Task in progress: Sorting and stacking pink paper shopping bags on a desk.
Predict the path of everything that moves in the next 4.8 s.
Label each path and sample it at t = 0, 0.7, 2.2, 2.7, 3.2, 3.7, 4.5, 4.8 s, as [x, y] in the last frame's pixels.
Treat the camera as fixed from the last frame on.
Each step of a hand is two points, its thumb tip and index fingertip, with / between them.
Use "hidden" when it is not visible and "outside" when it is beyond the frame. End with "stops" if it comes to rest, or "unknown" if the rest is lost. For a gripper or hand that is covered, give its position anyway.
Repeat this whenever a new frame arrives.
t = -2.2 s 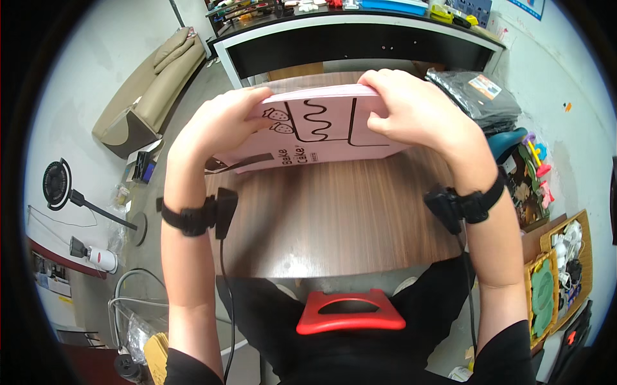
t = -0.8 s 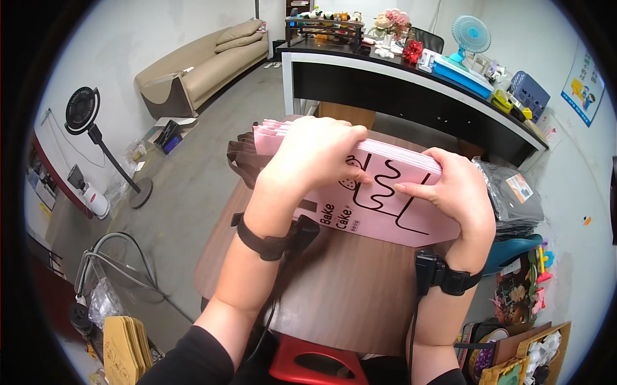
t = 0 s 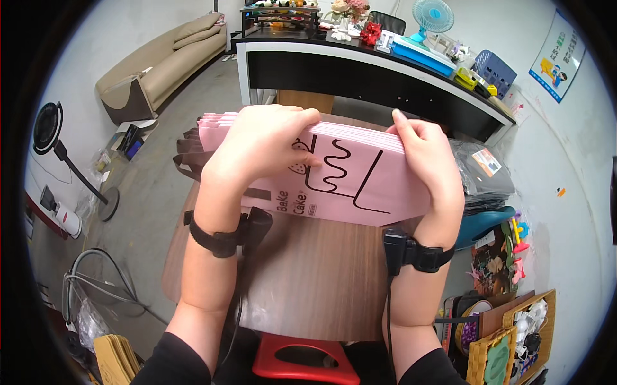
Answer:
stack of pink shopping bags: [308, 171] [308, 173] [292, 178] [293, 179] [301, 178] [299, 176] [303, 178] [302, 181]
left hand: [292, 157]/[276, 126] [292, 158]/[274, 130] [284, 168]/[262, 139] unknown
right hand: [404, 107]/[389, 132] [391, 113]/[380, 138] [405, 111]/[399, 133] [385, 118]/[383, 138] [382, 130]/[385, 148] [361, 178]/[369, 188] [369, 154]/[378, 163] [355, 180]/[364, 180]

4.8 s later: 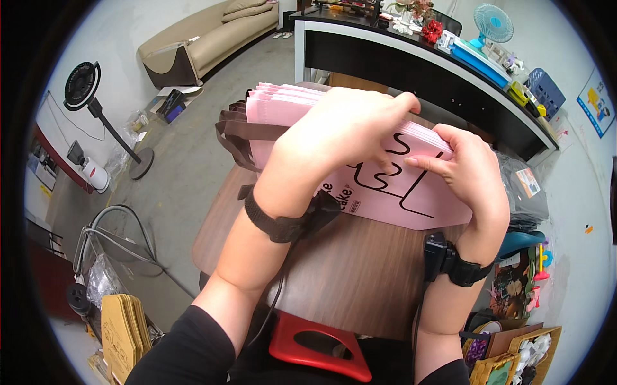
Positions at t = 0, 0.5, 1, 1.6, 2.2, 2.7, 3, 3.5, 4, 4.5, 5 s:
stack of pink shopping bags: [357, 167] [353, 164] [353, 166] [350, 165] [348, 165] [348, 165] [346, 164] [364, 78] [382, 75] [425, 107] [398, 184]
right hand: [412, 175]/[417, 177] [423, 150]/[430, 157] [420, 156]/[430, 162] [421, 156]/[434, 161] [421, 156]/[436, 159] [421, 159]/[438, 161] [418, 161]/[437, 162] [441, 149]/[458, 149] [413, 139]/[437, 138] [440, 167]/[460, 164] [420, 163]/[444, 160]

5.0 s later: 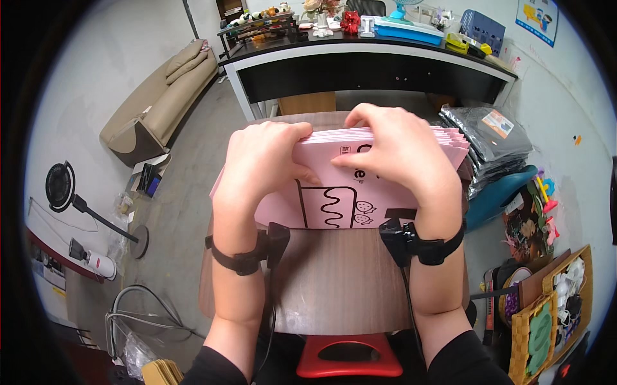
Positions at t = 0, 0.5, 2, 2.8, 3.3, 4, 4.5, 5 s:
stack of pink shopping bags: [345, 183] [345, 190] [345, 184] [347, 198] [341, 195] [342, 200] [334, 195] [327, 194]
left hand: [298, 119]/[286, 61] [294, 171]/[289, 116] [257, 217]/[246, 177] [250, 201]/[245, 173] [259, 210]/[258, 127] [259, 198]/[254, 173] [250, 192]/[248, 168] [243, 195]/[238, 171]
right hand: [365, 154]/[390, 142] [363, 162]/[390, 149] [374, 176]/[394, 153] [375, 191]/[390, 160] [374, 179]/[398, 158] [416, 173]/[436, 154] [418, 177]/[441, 161] [404, 179]/[427, 163]

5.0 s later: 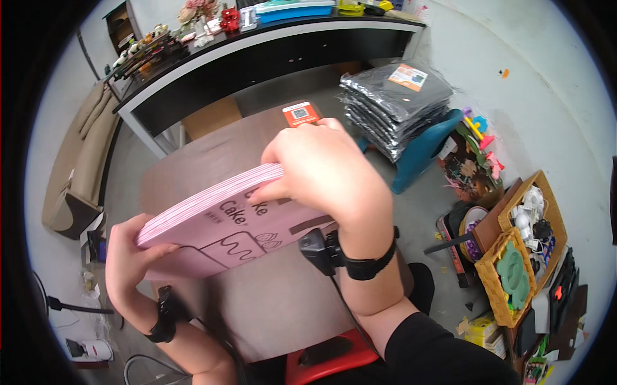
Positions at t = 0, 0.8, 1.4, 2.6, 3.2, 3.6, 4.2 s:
stack of pink shopping bags: [236, 221] [257, 214] [260, 211] [257, 211] [258, 213] [259, 213] [252, 213]
left hand: [167, 249]/[154, 227] [176, 248]/[158, 231] [174, 240]/[156, 227] [176, 241]/[154, 229] [196, 233]/[170, 222] [195, 229]/[168, 218] [187, 234]/[159, 224]
right hand: [310, 176]/[330, 151] [311, 211]/[320, 179] [305, 204]/[311, 173] [304, 214]/[311, 185] [306, 193]/[315, 165] [308, 193]/[316, 166] [297, 203]/[305, 177]

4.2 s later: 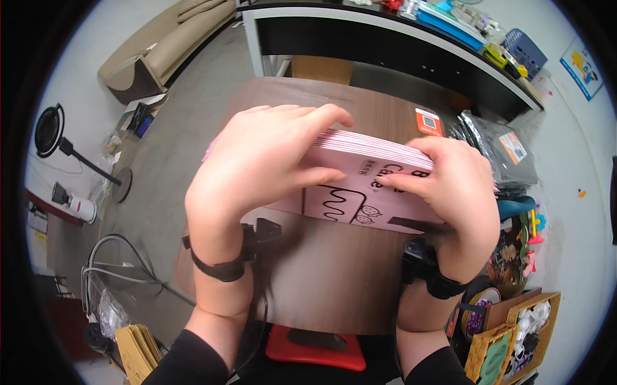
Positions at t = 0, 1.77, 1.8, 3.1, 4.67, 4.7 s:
stack of pink shopping bags: [362, 185] [336, 167] [338, 169] [346, 174] stops
left hand: [283, 164]/[257, 136] [296, 149]/[267, 127] [297, 147]/[267, 125] [267, 135]/[240, 119] [265, 138]/[247, 116] [265, 138]/[247, 116]
right hand: [398, 199]/[418, 182] [433, 165]/[451, 161] [434, 166]/[452, 162] [397, 177]/[418, 163] [395, 175]/[414, 158] [396, 174]/[413, 158]

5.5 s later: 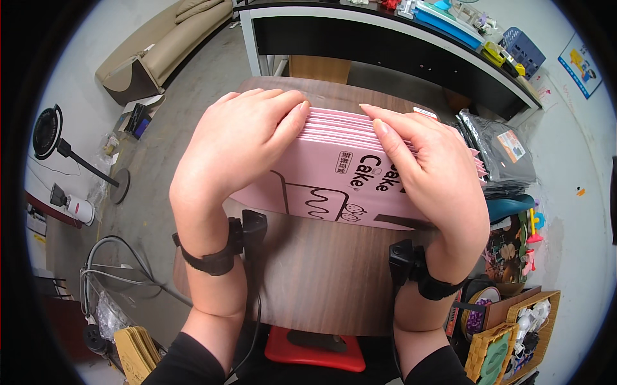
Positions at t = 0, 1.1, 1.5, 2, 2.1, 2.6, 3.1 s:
stack of pink shopping bags: [343, 177] [344, 173] [340, 171] [334, 167] [335, 167] [331, 167] [336, 169]
left hand: [263, 138]/[249, 112] [266, 135]/[259, 106] [279, 148]/[277, 116] [292, 146]/[285, 113] [290, 145]/[283, 114] [286, 147]/[279, 118] [281, 136]/[270, 112]
right hand: [394, 175]/[411, 156] [397, 173]/[412, 153] [401, 169]/[418, 151] [423, 167]/[443, 154] [421, 167]/[441, 154] [430, 170]/[449, 156] [417, 168]/[432, 146]

